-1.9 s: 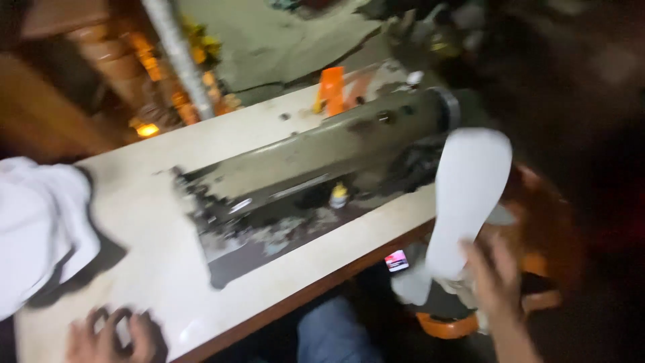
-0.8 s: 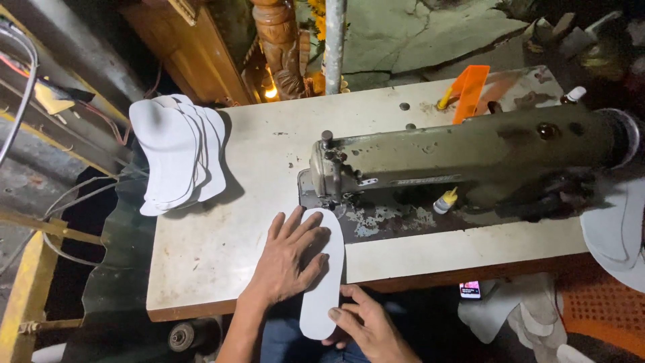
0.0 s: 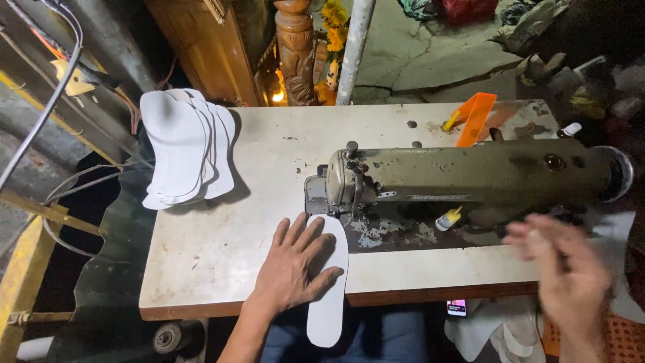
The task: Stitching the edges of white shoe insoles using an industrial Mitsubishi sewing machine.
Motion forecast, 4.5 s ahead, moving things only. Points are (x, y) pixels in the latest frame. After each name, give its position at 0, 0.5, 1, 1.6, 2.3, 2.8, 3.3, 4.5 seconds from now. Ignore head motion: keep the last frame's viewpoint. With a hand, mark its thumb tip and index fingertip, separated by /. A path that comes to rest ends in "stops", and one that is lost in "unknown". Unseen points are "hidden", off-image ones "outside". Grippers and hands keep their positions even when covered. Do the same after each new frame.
left hand: (340, 270)/(330, 237) (340, 269)/(330, 234) (341, 267)/(331, 232) (341, 263)/(329, 227) stops
right hand: (537, 234)/(529, 220) (613, 137)/(604, 137) (626, 149)/(612, 146) (629, 139)/(598, 139) (625, 140)/(597, 141) (626, 151)/(600, 143) (625, 143)/(596, 142) (637, 157)/(629, 147)

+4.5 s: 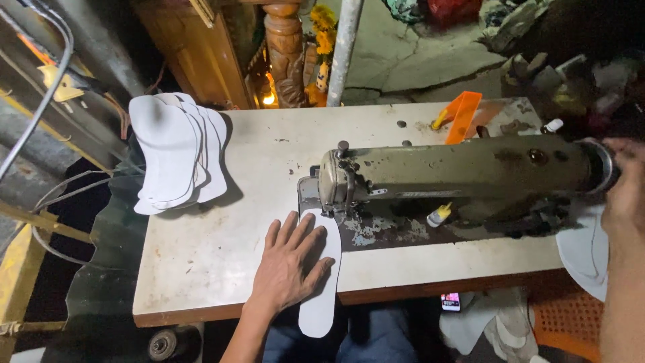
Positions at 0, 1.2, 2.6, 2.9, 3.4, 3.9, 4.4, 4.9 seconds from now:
white shoe insole: (319, 272) (322, 268) (319, 256) (318, 253) (318, 249) (319, 245) (320, 241) (319, 238)
left hand: (330, 260)/(322, 226) (323, 254)/(319, 227) (312, 283)/(311, 252) (314, 283)/(314, 251) (316, 287)/(316, 251) (316, 296)/(314, 256) (317, 303)/(314, 261) (318, 306)/(314, 261)
right hand: (615, 152)/(608, 142) (366, 291)/(367, 256) (330, 287)/(336, 250) (330, 287)/(337, 247) (330, 283)/(336, 244) (331, 279)/(339, 238) (333, 270)/(341, 234) (334, 268)/(341, 234)

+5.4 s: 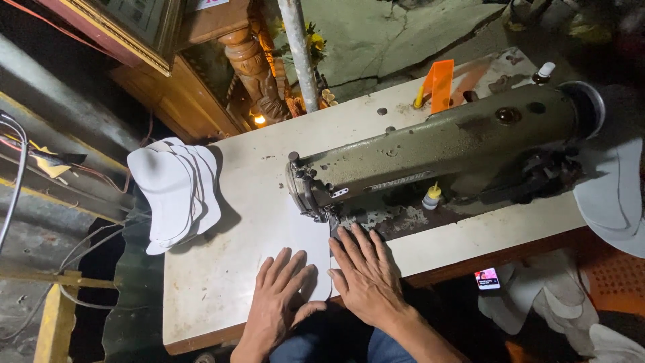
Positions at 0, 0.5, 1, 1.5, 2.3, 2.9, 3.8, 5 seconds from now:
white shoe insole: (311, 242) (310, 238) (309, 236) (308, 231) (308, 227) (307, 223) (307, 218) (308, 208)
left hand: (325, 308)/(311, 266) (326, 301)/(312, 260) (328, 295)/(311, 254) (330, 289)/(312, 248) (329, 282)/(313, 242) (327, 276)/(311, 238) (328, 267)/(311, 231) (324, 255)/(308, 220)

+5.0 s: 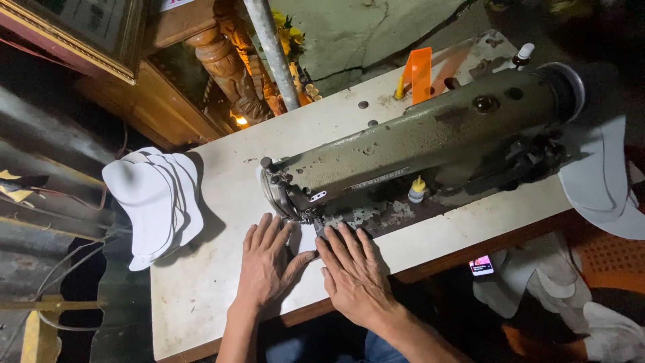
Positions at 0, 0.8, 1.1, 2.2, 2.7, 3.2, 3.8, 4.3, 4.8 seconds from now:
white shoe insole: (291, 210) (281, 201) (276, 202) (261, 208) (257, 220) (258, 236) (262, 249) (283, 264) (303, 276)
left hand: (310, 255)/(293, 221) (307, 247)/(288, 214) (305, 243)/(290, 209) (301, 240)/(284, 214) (295, 242)/(275, 222) (293, 253)/(278, 232) (293, 266)/(276, 245) (303, 296)/(284, 267) (320, 337)/(303, 309)

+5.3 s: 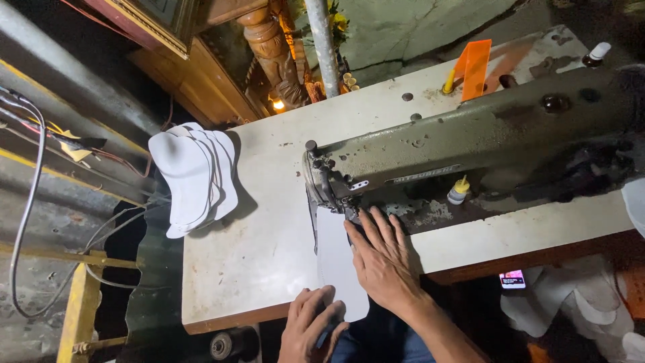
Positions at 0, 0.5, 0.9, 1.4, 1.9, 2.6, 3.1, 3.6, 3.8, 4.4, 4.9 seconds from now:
white shoe insole: (339, 264) (341, 261) (340, 257) (338, 250) (336, 248) (336, 240) (334, 235) (334, 231) (334, 230) (333, 224) (331, 218)
left hand: (349, 325)/(340, 303) (352, 318)/(340, 289) (352, 314)/(341, 286) (352, 308)/(341, 281) (350, 301)/(339, 276) (344, 281)/(337, 270) (344, 291)/(337, 267) (343, 285)/(337, 263) (343, 284)/(336, 261) (338, 282)/(334, 255) (329, 280)/(331, 250)

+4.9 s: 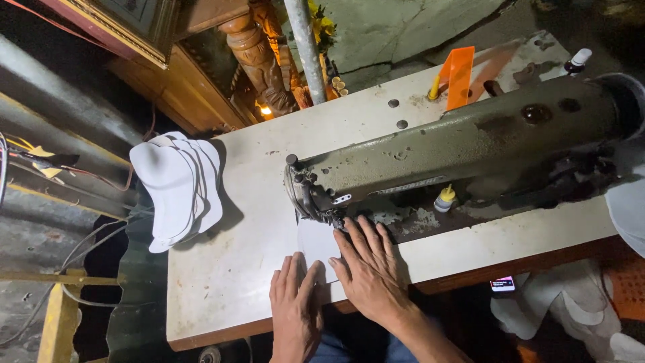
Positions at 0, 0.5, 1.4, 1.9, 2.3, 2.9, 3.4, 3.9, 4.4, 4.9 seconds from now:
white shoe insole: (316, 230) (315, 226) (314, 221) (314, 217) (312, 212) (305, 207) (303, 203) (300, 200) (299, 195) (295, 197)
left hand: (315, 293)/(317, 263) (309, 291)/(315, 258) (305, 281)/(311, 249) (308, 274)/(309, 244) (310, 265)/(305, 240) (309, 260)/(303, 238) (310, 255)/(303, 235) (310, 251)/(301, 231) (313, 248)/(304, 221) (312, 245)/(309, 217)

